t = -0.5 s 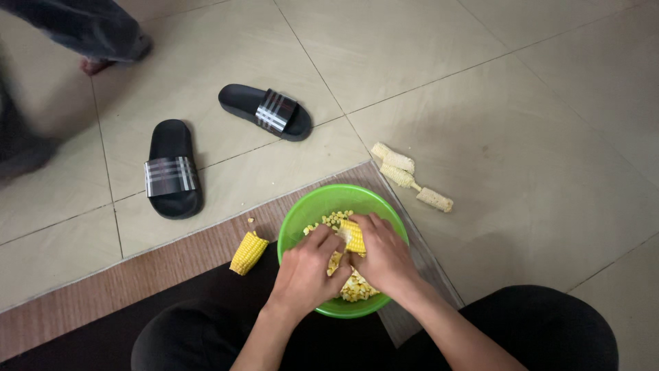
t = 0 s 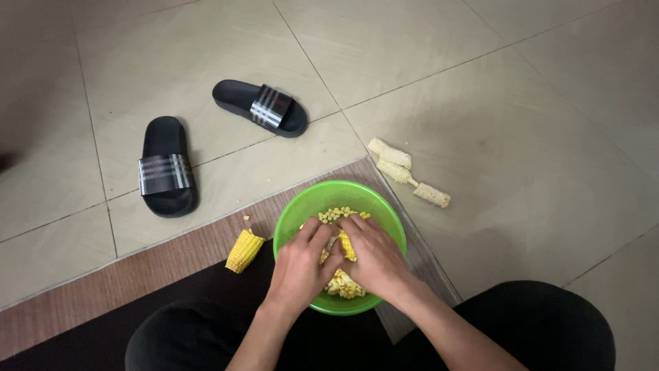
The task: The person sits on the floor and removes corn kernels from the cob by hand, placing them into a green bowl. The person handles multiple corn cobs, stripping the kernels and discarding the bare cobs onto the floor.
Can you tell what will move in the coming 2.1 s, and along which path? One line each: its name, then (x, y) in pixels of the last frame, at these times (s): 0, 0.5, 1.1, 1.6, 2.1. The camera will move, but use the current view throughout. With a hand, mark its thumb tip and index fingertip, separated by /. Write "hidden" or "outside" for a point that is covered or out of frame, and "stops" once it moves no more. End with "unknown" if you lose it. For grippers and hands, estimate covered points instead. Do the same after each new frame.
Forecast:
left hand: (339, 245)/(336, 233) (336, 249)/(339, 242) (335, 259)/(336, 244) (343, 255)/(342, 239) (331, 252)/(335, 249)
right hand: (340, 252)/(336, 227) (340, 254)/(338, 226) (337, 261)/(338, 223) (347, 255)/(342, 224) (345, 267)/(338, 232)

